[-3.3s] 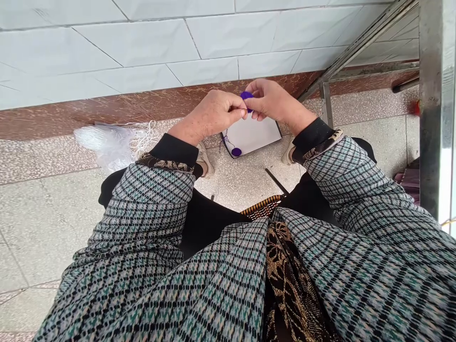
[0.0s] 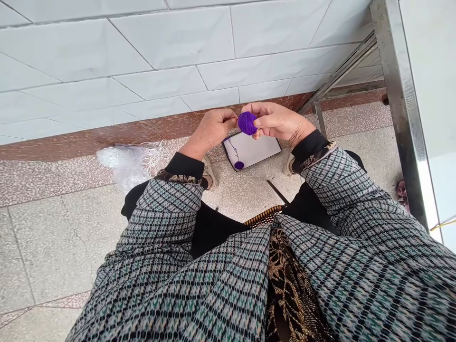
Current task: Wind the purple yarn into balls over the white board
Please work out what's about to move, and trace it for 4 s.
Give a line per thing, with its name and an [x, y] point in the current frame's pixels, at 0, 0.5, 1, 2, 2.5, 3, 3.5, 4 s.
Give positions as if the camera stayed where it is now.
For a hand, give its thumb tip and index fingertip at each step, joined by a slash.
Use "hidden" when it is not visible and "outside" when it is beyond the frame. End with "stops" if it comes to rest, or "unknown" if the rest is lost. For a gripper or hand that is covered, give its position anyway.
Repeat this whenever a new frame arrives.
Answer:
larger purple yarn ball: [247, 123] [251, 123] [251, 103] [259, 96] [247, 125] [248, 107] [248, 131] [251, 102]
left hand: [237, 122]/[237, 129] [243, 137]/[244, 144] [236, 124]/[237, 131] [245, 106]/[244, 119] [237, 121]/[237, 127] [247, 125]/[244, 132] [238, 118]/[238, 122] [247, 128]/[249, 132]
right hand: [238, 127]/[242, 117] [245, 129]/[247, 118] [242, 98]/[249, 102] [247, 86]/[253, 96] [240, 132]/[246, 119] [245, 108]/[245, 102] [243, 139]/[246, 128] [244, 102]/[250, 100]

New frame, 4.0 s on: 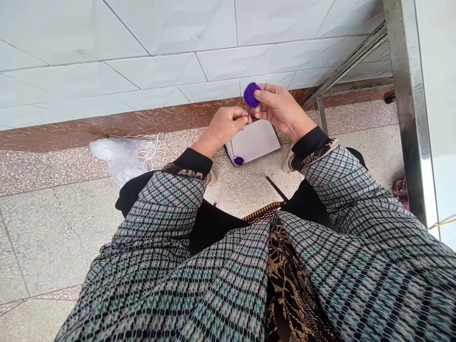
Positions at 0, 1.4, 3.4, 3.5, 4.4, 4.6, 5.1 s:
larger purple yarn ball: [252, 95] [251, 95] [246, 108] [250, 97] [249, 134] [251, 101] [251, 136]
left hand: [247, 122]/[249, 127] [248, 112]/[247, 120] [246, 111]/[241, 120] [249, 124]/[245, 130] [238, 123]/[238, 128] [237, 121]/[237, 126] [237, 128]/[237, 133]
right hand: [244, 96]/[251, 94] [246, 102]/[249, 93] [244, 114]/[244, 103] [247, 99]/[251, 92] [251, 143]/[246, 131] [247, 106]/[248, 97] [250, 146]/[248, 134]

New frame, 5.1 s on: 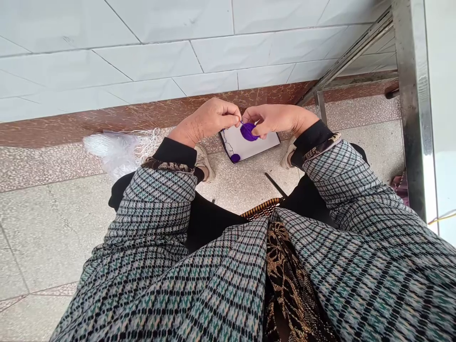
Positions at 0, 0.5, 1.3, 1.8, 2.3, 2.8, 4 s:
larger purple yarn ball: [249, 131] [260, 83] [250, 112] [247, 126] [250, 112] [253, 85] [249, 96]
left hand: [235, 123]/[236, 128] [246, 100]/[239, 111] [246, 106]/[235, 115] [242, 111]/[234, 117] [243, 123]/[240, 128] stops
right hand: [249, 141]/[246, 129] [247, 86]/[256, 83] [244, 117]/[245, 103] [246, 129]/[246, 115] [250, 120]/[250, 106] [247, 93]/[254, 84] [246, 104]/[246, 89]

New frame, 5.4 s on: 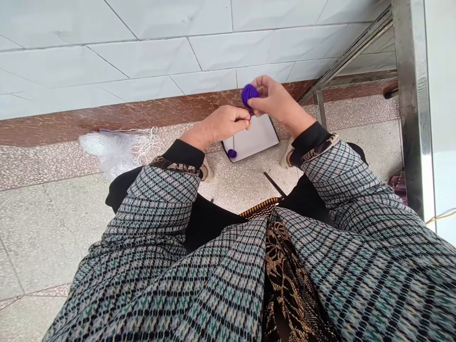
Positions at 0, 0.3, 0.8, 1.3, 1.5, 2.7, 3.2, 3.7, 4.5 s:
larger purple yarn ball: [250, 96] [245, 114] [246, 124] [250, 121] [247, 125] [250, 103] [245, 95] [243, 116] [249, 88]
left hand: [244, 123]/[244, 130] [234, 109]/[232, 116] [234, 114]/[233, 119] [239, 125]/[239, 131] [234, 119]/[234, 124] [244, 124]/[245, 130] [242, 113]/[238, 120] [239, 107]/[233, 114] [243, 116]/[240, 122]
right hand: [247, 110]/[250, 92] [244, 122]/[242, 109] [247, 133]/[244, 118] [248, 127]/[248, 114] [241, 132]/[242, 119] [246, 109]/[251, 96] [243, 103]/[247, 89] [243, 123]/[240, 112] [245, 93]/[247, 85]

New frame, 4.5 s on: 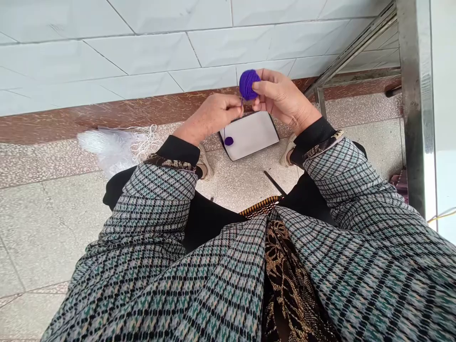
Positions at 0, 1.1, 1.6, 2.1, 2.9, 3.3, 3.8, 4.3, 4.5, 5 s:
larger purple yarn ball: [249, 85] [247, 128] [250, 113] [253, 80] [248, 91] [242, 121] [239, 128] [247, 95] [256, 93] [244, 118]
left hand: [243, 113]/[240, 120] [230, 112]/[230, 118] [239, 111]/[238, 118] [244, 123]/[240, 129] [246, 114]/[246, 119] [237, 101]/[233, 110] [228, 107]/[227, 115] [245, 127]/[238, 134] [245, 130]/[238, 137] [235, 108]/[234, 115]
right hand: [246, 90]/[248, 82] [249, 129]/[239, 122] [246, 118]/[247, 108] [237, 82]/[252, 83] [240, 98]/[247, 89] [245, 126]/[240, 114] [242, 134]/[237, 123] [240, 103]/[250, 84] [242, 100]/[257, 85] [246, 130]/[243, 113]

